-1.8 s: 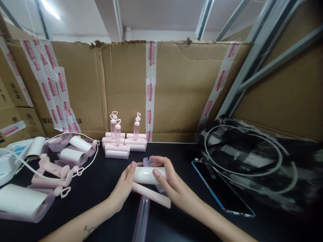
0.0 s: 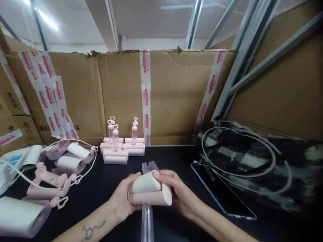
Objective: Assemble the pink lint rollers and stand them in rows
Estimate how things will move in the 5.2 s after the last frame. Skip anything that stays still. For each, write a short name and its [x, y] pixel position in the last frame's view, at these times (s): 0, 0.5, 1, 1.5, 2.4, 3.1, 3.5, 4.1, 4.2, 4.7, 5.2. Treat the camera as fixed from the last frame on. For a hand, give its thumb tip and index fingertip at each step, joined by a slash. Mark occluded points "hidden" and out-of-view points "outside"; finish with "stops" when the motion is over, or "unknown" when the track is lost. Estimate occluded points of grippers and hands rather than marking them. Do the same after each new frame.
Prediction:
pink lint roller frame with handle: [149, 198] [154, 206] [157, 213] [147, 181] [155, 174] [151, 189] [152, 188] [160, 141] [154, 140] stops
white adhesive roll: [145, 183] [152, 190] [154, 197] [145, 168] [154, 187] [151, 202] [154, 197] [160, 146] [154, 145] stops
translucent purple roller cover: [150, 167] [150, 167] [150, 167] [151, 184] [153, 206] [154, 209] [154, 203] [159, 149] [153, 148] stops
white adhesive roll: [19, 214] [19, 214] [19, 214] [19, 214] [19, 214] [19, 214] [19, 214] [19, 214] [19, 214] [19, 214] [10, 230]
translucent purple roller cover: [31, 229] [31, 229] [31, 229] [31, 229] [31, 229] [31, 229] [31, 229] [31, 229] [31, 229] [31, 229] outside
purple handle with heart loop: [43, 201] [43, 201] [43, 201] [43, 201] [43, 201] [43, 201] [43, 201] [43, 201] [43, 201] [37, 203] [31, 205]
left hand: [140, 171]/[145, 178] [142, 175]/[140, 179] [146, 180]/[145, 190] [129, 154]/[152, 165] [146, 215]/[140, 176] [149, 217]/[143, 185] [144, 202]/[142, 180] [145, 189]/[137, 171] [146, 189]/[137, 171] [75, 223]/[84, 176] outside/[6, 209]
right hand: [153, 171]/[160, 186] [172, 169]/[156, 176] [165, 171]/[159, 189] [159, 183]/[150, 178] [153, 170]/[153, 173] [151, 189]/[152, 186] [151, 190]/[148, 176] [159, 140]/[159, 137] [156, 139]/[156, 135] [130, 172]/[122, 164] [52, 211]/[49, 195]

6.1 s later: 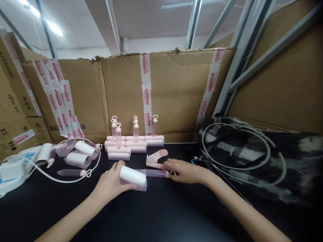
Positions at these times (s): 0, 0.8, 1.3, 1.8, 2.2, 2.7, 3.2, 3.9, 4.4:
white adhesive roll: [133, 176] [134, 165] [133, 163] [133, 163] [133, 163] [133, 163] [133, 163] [135, 163] [126, 158]
translucent purple roller cover: [134, 186] [135, 171] [136, 165] stops
pink roller frame: [155, 165] [161, 159] [168, 177] [134, 171] [131, 181] [129, 188] [131, 193] [160, 149] [145, 159]
purple handle with heart loop: [157, 173] [160, 165] [174, 174] [164, 171] [151, 183] [147, 187] [147, 197] [173, 156] [173, 176]
pink roller frame: [157, 156] [170, 146] stops
left hand: [134, 184]/[126, 166] [131, 172]/[125, 156] [140, 181]/[142, 170] [136, 179]/[142, 168] [135, 167]/[143, 173] [131, 170]/[141, 174] [135, 177]/[142, 182] [128, 166]/[123, 152] [124, 162]/[119, 145]
right hand: [174, 175]/[166, 174] [165, 166]/[162, 162] [176, 179]/[178, 179] [163, 178]/[157, 168] [154, 188]/[145, 178] [153, 193]/[144, 181] [153, 200]/[144, 191] [175, 160]/[171, 158] [160, 158]/[157, 156]

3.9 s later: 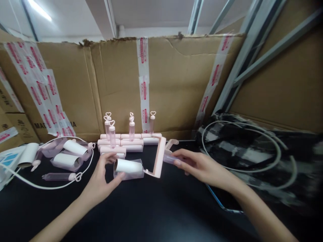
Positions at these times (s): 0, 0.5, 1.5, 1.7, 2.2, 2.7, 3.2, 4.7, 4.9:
white adhesive roll: [129, 167] [118, 162] [127, 197] [126, 196] [125, 196] [114, 205] [123, 195] [132, 198] [130, 195]
pink roller frame: [159, 158] [139, 174] [139, 174] [139, 174] [139, 174] [139, 174] [139, 174] [150, 174] [152, 165]
purple handle with heart loop: [173, 159] [171, 182] [171, 182] [171, 182] [171, 182] [171, 182] [171, 182] [167, 179] [166, 168]
round pink end cap: hidden hidden [125, 186] [122, 183] [123, 185] [107, 204] hidden hidden hidden
round pink end cap: hidden hidden hidden hidden hidden hidden [132, 145] [135, 185] [132, 183]
left hand: [120, 172]/[115, 154] [116, 168]/[111, 147] [133, 202]/[132, 180] [133, 200]/[133, 177] [132, 200]/[133, 174] [110, 217]/[128, 186] [114, 206]/[126, 170] [136, 217]/[136, 183] [138, 219]/[136, 191]
right hand: [174, 163]/[169, 161] [158, 161]/[154, 158] [132, 198]/[128, 190] [132, 192]/[121, 185] [127, 194]/[122, 182] unknown

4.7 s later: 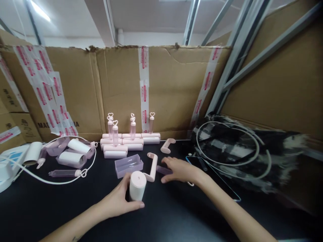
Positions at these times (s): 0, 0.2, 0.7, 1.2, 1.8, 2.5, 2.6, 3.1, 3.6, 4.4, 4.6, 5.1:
white adhesive roll: [137, 188] [135, 186] [133, 191] [131, 198] [142, 182] [137, 180] [135, 179] [132, 186] [128, 177] [125, 191] [129, 198] [134, 193]
pink roller frame: [152, 167] [154, 159] [123, 184] [107, 158] [122, 170] [131, 204] [130, 202] [136, 199] [136, 177] [138, 196] [141, 202] [147, 197]
purple handle with heart loop: [167, 171] [166, 162] [144, 194] [130, 179] [138, 195] [150, 194] [148, 191] [148, 191] [148, 176] [179, 187] stops
left hand: [140, 204]/[138, 176] [142, 206]/[139, 184] [95, 197]/[123, 148] [95, 152]/[110, 143] [112, 166]/[125, 157] [126, 169]/[144, 174] [127, 170]/[143, 176] [131, 179]/[139, 179] [131, 175]/[132, 166] [140, 188]/[137, 172] [144, 193]/[142, 177] [150, 188]/[140, 170]
right hand: [160, 176]/[159, 165] [164, 165]/[167, 164] [135, 201]/[142, 193] [142, 179]/[135, 167] [141, 194]/[141, 163] [135, 208]/[133, 164] [134, 205]/[131, 165] [136, 200]/[134, 164] [138, 182]/[141, 178] [139, 184]/[138, 166] [139, 180]/[134, 170] [143, 169]/[136, 167]

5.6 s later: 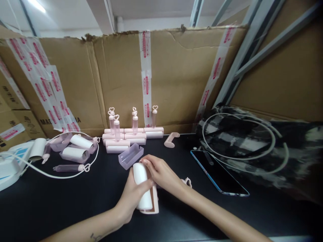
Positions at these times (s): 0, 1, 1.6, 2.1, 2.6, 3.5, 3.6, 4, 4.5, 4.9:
white adhesive roll: [143, 188] [145, 190] [137, 179] [122, 169] [121, 171] [123, 178] [124, 179] [122, 177] [137, 143] [172, 173]
translucent purple roller cover: [131, 156] [131, 156] [131, 156] [131, 156] [131, 156] [131, 156] [131, 156] [131, 156] [138, 161] [157, 187]
pink roller frame: [154, 192] [156, 193] [147, 177] [133, 168] [131, 171] [133, 177] [134, 178] [133, 177] [147, 141] [173, 163]
purple handle with heart loop: [185, 182] [185, 182] [185, 182] [170, 187] [155, 167] [150, 177] [151, 178] [150, 179] [171, 150] [186, 148]
left hand: [155, 177]/[146, 167] [154, 179]/[145, 170] [150, 181]/[143, 162] [129, 152]/[137, 157] [129, 154]/[135, 164] [136, 167]/[131, 160] [138, 169]/[133, 161] [127, 159]/[132, 154] [135, 171]/[129, 155] [144, 199]/[144, 171]
right hand: [143, 159]/[141, 165] [142, 159]/[137, 164] [149, 169]/[142, 157] [178, 198]/[177, 181] [156, 172]/[152, 166] [154, 176]/[159, 186] [154, 177]/[157, 188] [153, 177]/[153, 189] [178, 156]/[174, 146] [187, 136]/[186, 132]

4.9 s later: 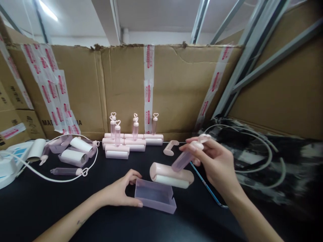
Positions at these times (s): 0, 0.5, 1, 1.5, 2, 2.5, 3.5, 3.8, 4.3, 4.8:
white adhesive roll: [171, 182] [156, 196] [158, 199] [142, 155] stops
translucent purple roller cover: [155, 196] [156, 204] [157, 205] [142, 158] stops
pink roller frame: [172, 172] [158, 186] [158, 188] [142, 150] stops
purple handle with heart loop: [186, 157] [161, 166] [163, 169] [143, 136] stops
pink roller frame: [170, 147] [170, 147] [170, 147] [170, 147] [153, 168] [136, 189] [140, 199] [127, 170] [125, 178] [124, 181]
purple handle with heart loop: [67, 171] [67, 171] [67, 171] [67, 171] [67, 171] [80, 172] [158, 165] [148, 168] [142, 180] [139, 184]
left hand: [142, 208]/[142, 178] [143, 209]/[143, 181] [143, 211]/[140, 172] [143, 201]/[139, 172] [114, 172]/[117, 169] [79, 171]/[83, 169] [131, 221]/[140, 193] [124, 158]/[126, 158] [123, 161]/[135, 174] [125, 164]/[131, 176]
right hand: [186, 145]/[186, 142] [156, 154]/[159, 152] [160, 154]/[160, 152] [139, 130]/[141, 128] unknown

